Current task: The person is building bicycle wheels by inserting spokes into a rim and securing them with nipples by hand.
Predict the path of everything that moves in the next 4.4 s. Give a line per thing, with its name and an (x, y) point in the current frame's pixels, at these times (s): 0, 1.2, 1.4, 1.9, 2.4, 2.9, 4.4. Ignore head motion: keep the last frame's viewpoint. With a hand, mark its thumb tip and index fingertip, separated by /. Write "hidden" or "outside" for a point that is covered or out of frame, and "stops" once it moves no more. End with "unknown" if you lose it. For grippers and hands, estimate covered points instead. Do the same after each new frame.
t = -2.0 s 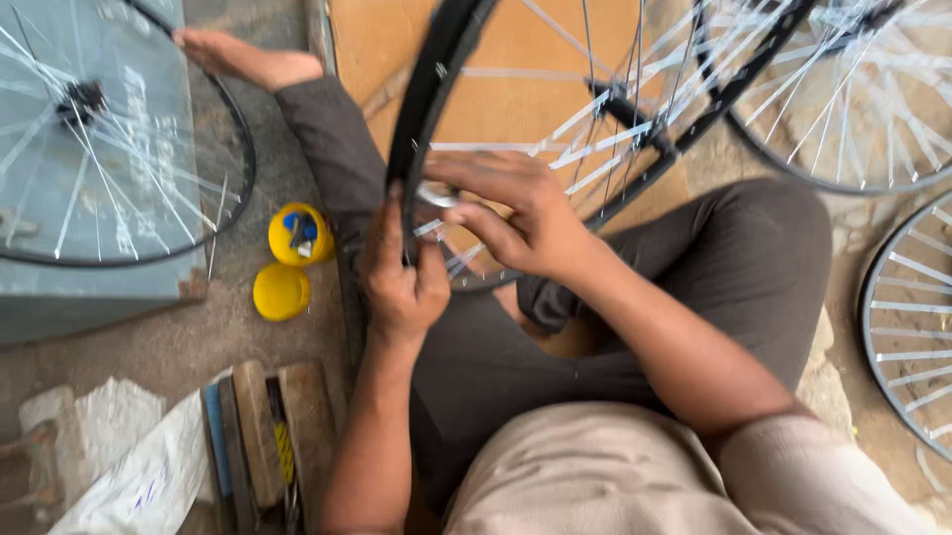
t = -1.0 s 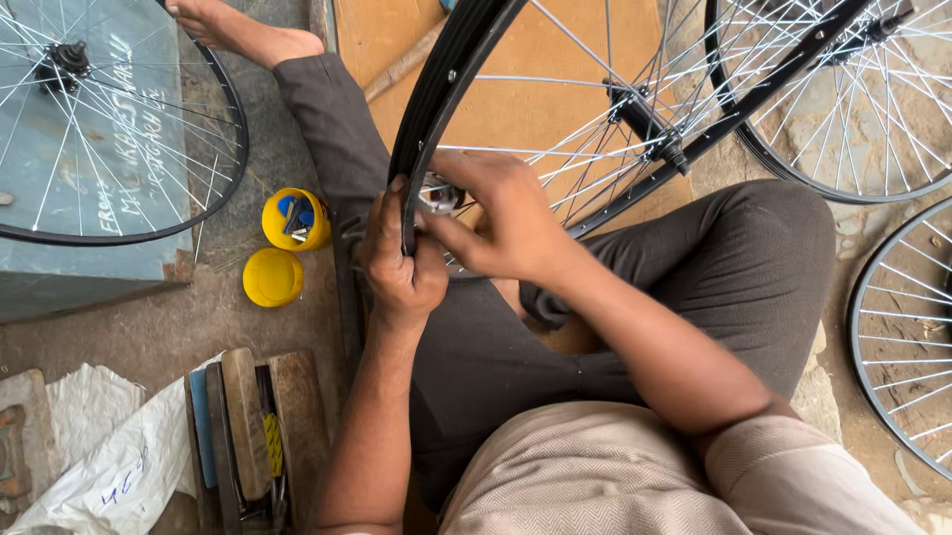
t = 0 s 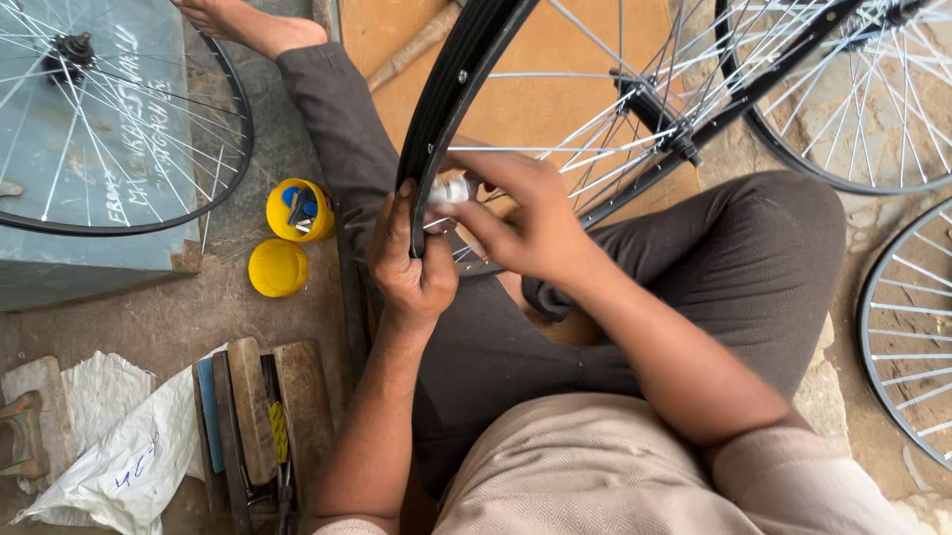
black bicycle wheel with silver spokes: (647, 110) (660, 105) (657, 118) (651, 104) (645, 101) (628, 91) (611, 86)
round silver spoke wrench: (451, 192) (457, 200) (469, 183) (446, 212) (454, 214) (440, 206) (425, 134)
left hand: (428, 222)/(406, 179) (438, 229)/(421, 190) (447, 228)/(420, 186) (456, 230)/(425, 198) (447, 230)/(418, 194) (438, 231)/(412, 193) (412, 204)/(382, 156)
right hand: (457, 210)/(452, 169) (459, 237)/(461, 183) (475, 218)/(484, 187) (459, 204)/(450, 194) (459, 233)/(450, 186) (453, 225)/(438, 184) (427, 148)/(420, 127)

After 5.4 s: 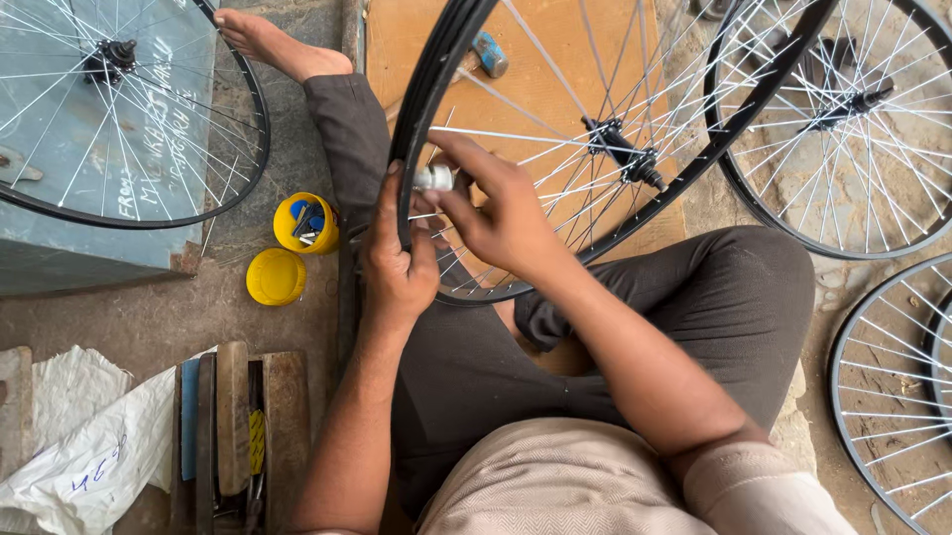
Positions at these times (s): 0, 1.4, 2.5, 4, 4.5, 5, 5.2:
round silver spoke wrench: (436, 178) (440, 176) (436, 207) (459, 216) (454, 222) (462, 227) (459, 218)
left hand: (415, 215)/(395, 163) (428, 230)/(406, 180) (401, 227)/(417, 203) (418, 231)/(433, 210) (419, 237)/(434, 209) (426, 246)/(439, 216) (426, 242)/(439, 209)
right hand: (436, 195)/(430, 144) (438, 214)/(449, 178) (443, 242)/(435, 192) (460, 237)/(456, 197) (448, 231)/(445, 193) (461, 241)/(462, 194) (457, 257)/(468, 218)

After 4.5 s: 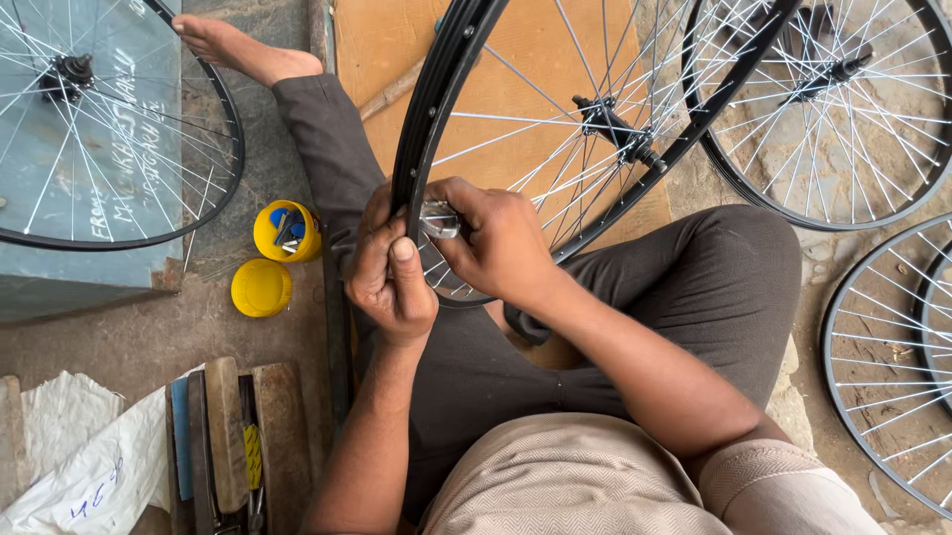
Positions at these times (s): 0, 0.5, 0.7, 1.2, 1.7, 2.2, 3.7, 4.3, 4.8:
black bicycle wheel with silver spokes: (611, 129) (615, 128) (614, 128) (633, 134) (635, 126) (620, 121) (623, 108) (631, 130) (617, 132)
round silver spoke wrench: (439, 221) (447, 226) (444, 218) (505, 183) (439, 200) (437, 195) (486, 194) (449, 202) (442, 192)
left hand: (404, 240)/(417, 210) (412, 248)/(423, 217) (412, 245)/(423, 210) (450, 245)/(438, 198) (421, 232)/(400, 191) (421, 235)/(402, 187) (457, 235)/(417, 198) (433, 232)/(412, 188) (426, 229)/(405, 186)
right hand: (433, 231)/(428, 193) (447, 241)/(445, 192) (444, 258)/(453, 217) (493, 214)/(499, 172) (443, 206)/(432, 159) (443, 217)/(432, 178) (482, 220)/(493, 192) (456, 218)/(444, 165) (451, 231)/(442, 181)

